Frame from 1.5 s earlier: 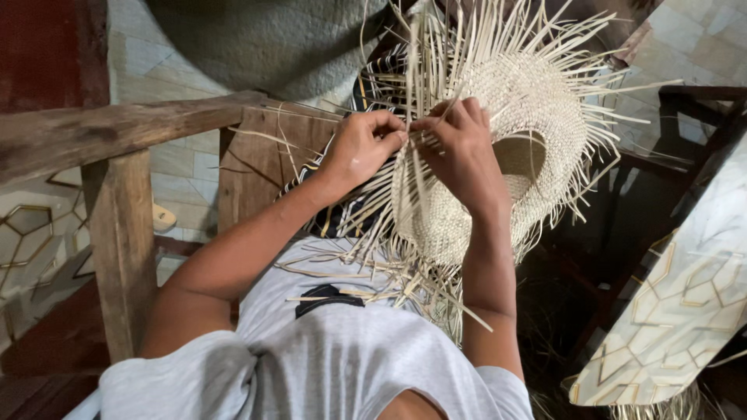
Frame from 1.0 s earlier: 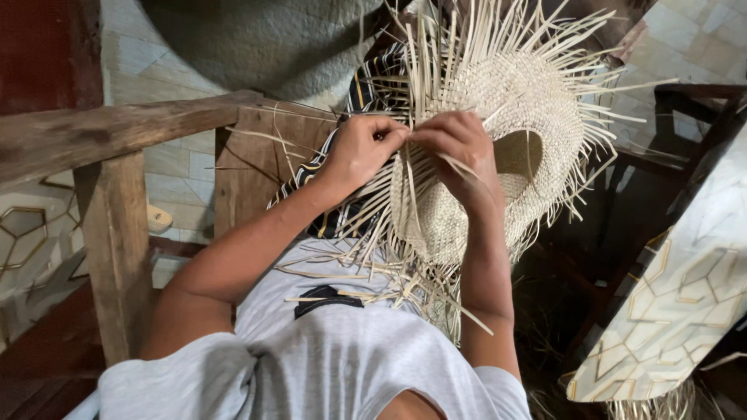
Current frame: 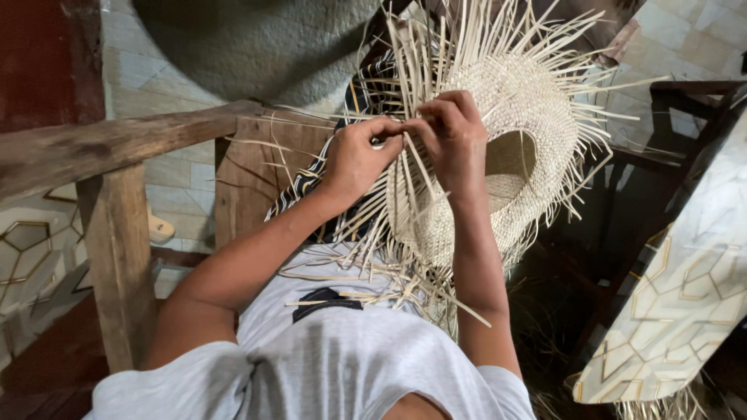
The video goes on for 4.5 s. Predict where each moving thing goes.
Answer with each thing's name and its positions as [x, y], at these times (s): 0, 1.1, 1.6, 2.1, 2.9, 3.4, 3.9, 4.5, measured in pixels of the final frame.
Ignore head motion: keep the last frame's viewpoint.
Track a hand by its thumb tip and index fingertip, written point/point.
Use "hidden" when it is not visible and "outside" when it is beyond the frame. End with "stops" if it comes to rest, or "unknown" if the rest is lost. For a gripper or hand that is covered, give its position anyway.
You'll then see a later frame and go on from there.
left hand: [409, 138]/[410, 128] [405, 131]/[400, 142] [396, 149]/[393, 150] [396, 132]/[398, 133] [399, 135]/[405, 134] [402, 137]/[410, 134] stops
right hand: [406, 119]/[421, 109] [406, 147]/[417, 127] [397, 145]/[419, 155] [407, 135]/[411, 137] [415, 136]/[416, 126] [418, 134]/[407, 133] [412, 145]/[413, 137] [408, 114]/[423, 104]

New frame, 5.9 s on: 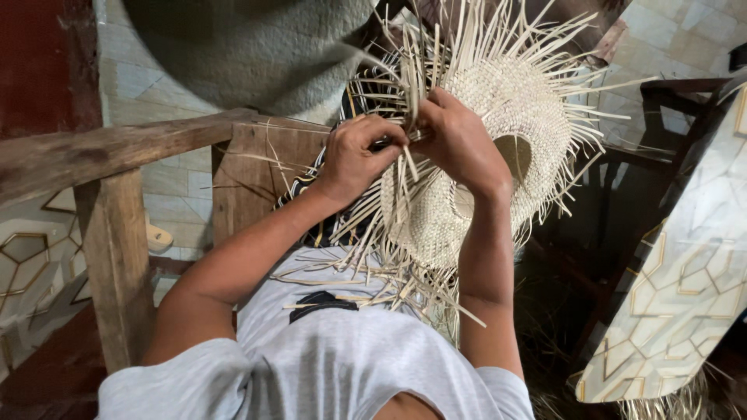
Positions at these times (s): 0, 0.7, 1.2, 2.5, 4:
right hand: [409, 153]/[416, 133] [348, 180]/[340, 171] [386, 155]/[411, 151] [415, 149]/[410, 128] [410, 114]/[405, 114]

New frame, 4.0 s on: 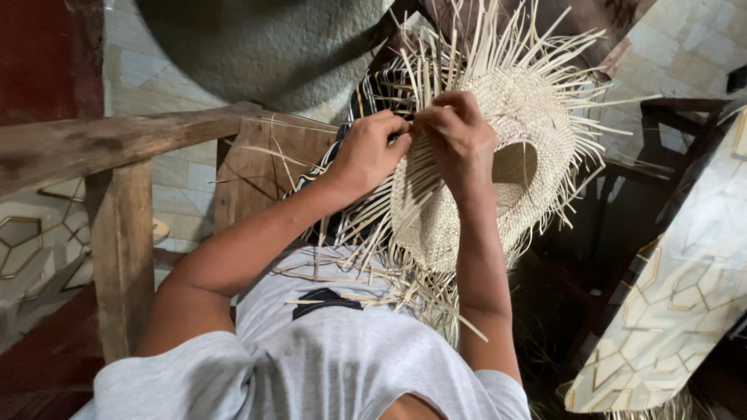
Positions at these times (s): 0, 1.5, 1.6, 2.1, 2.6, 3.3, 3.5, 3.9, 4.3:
left hand: [409, 139]/[411, 135] [422, 134]/[424, 130] [424, 136]/[425, 130] [420, 133]/[421, 137] [425, 153]/[428, 141] [408, 155]/[399, 157] [410, 148]/[402, 154] [408, 143]/[399, 148] [407, 141]/[403, 146]
right hand: [424, 118]/[419, 118] [440, 111]/[451, 110] [435, 119]/[448, 117] [431, 151]/[421, 149] [425, 152]/[421, 135] [358, 219]/[362, 168] [410, 147]/[417, 158] [404, 162]/[418, 166] [406, 159]/[416, 164]

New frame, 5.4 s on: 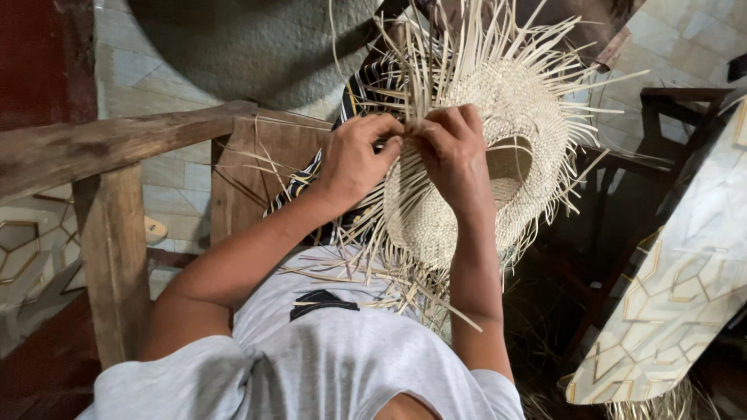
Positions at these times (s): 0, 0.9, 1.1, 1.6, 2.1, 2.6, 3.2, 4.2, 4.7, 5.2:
unfinished woven straw hat: [477, 163] [478, 159] [478, 162] [480, 164] [481, 166] [474, 171] [470, 178] [479, 167] stops
left hand: [400, 140]/[406, 136] [403, 135]/[408, 127] [406, 125]/[407, 128] [410, 133]/[409, 129] [419, 136]/[410, 125] [408, 137]/[404, 122] [410, 131]/[402, 133] [402, 141]/[401, 140] stops
right hand: [413, 136]/[413, 128] [415, 133]/[410, 130] [420, 148]/[409, 146] [414, 117]/[427, 108] [428, 153]/[416, 149] [431, 145]/[417, 131] [387, 171]/[386, 153] [396, 157]/[401, 160] [408, 145]/[413, 139] [409, 147]/[415, 147]

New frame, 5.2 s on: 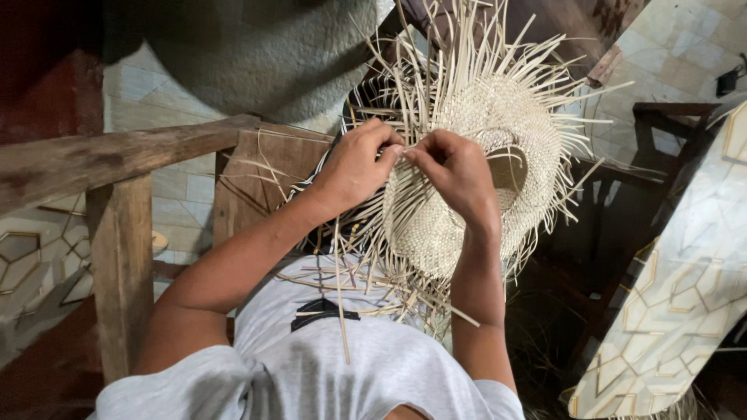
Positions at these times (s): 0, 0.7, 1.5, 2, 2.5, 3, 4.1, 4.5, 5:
unfinished woven straw hat: [473, 175] [474, 173] [476, 187] [462, 192] [463, 191] [469, 193] [469, 189] [468, 171] [466, 169]
left hand: [399, 149]/[403, 146] [399, 148]/[398, 147] [391, 147]/[392, 140] [372, 149]/[371, 146] [370, 157]/[369, 145] [381, 145]/[382, 149] [394, 153]/[387, 161] [398, 145]/[393, 140] [391, 146]/[389, 132]
right hand: [409, 158]/[415, 158] [426, 141]/[433, 142] [405, 156]/[402, 151] [386, 186]/[373, 171] [379, 141]/[384, 133] [391, 174]/[381, 172] [395, 177]/[394, 178] [396, 177]/[388, 176] [392, 156]/[388, 140]

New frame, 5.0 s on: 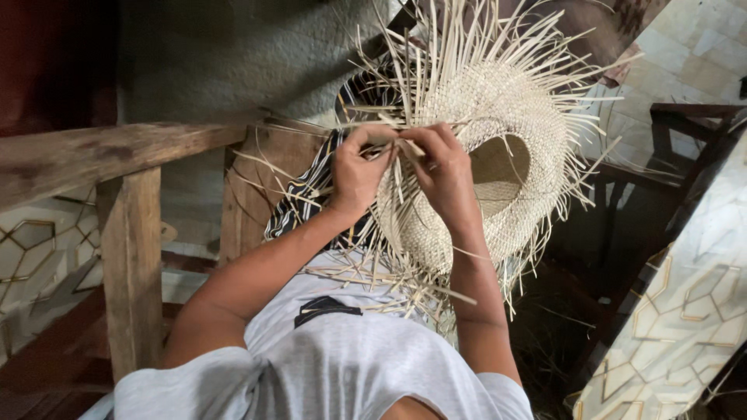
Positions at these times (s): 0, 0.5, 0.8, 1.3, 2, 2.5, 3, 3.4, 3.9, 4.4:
unfinished woven straw hat: [475, 167] [474, 168] [475, 167] [475, 167] [482, 177] [485, 178] stops
left hand: [400, 142]/[397, 128] [411, 143]/[392, 152] [395, 139]/[392, 139] [390, 137]/[395, 135] [396, 138]/[397, 131] [388, 134]/[393, 127] [395, 143]/[399, 132] [400, 140]/[405, 136] [399, 141]/[398, 135] [394, 137]/[394, 131]
right hand: [400, 152]/[397, 136] [403, 156]/[402, 152] [387, 164]/[400, 159] [401, 144]/[406, 141] [418, 154]/[414, 140] [404, 149]/[406, 145] [403, 138]/[403, 131] [420, 153]/[409, 150] [407, 132]/[414, 122] [414, 150]/[409, 146]

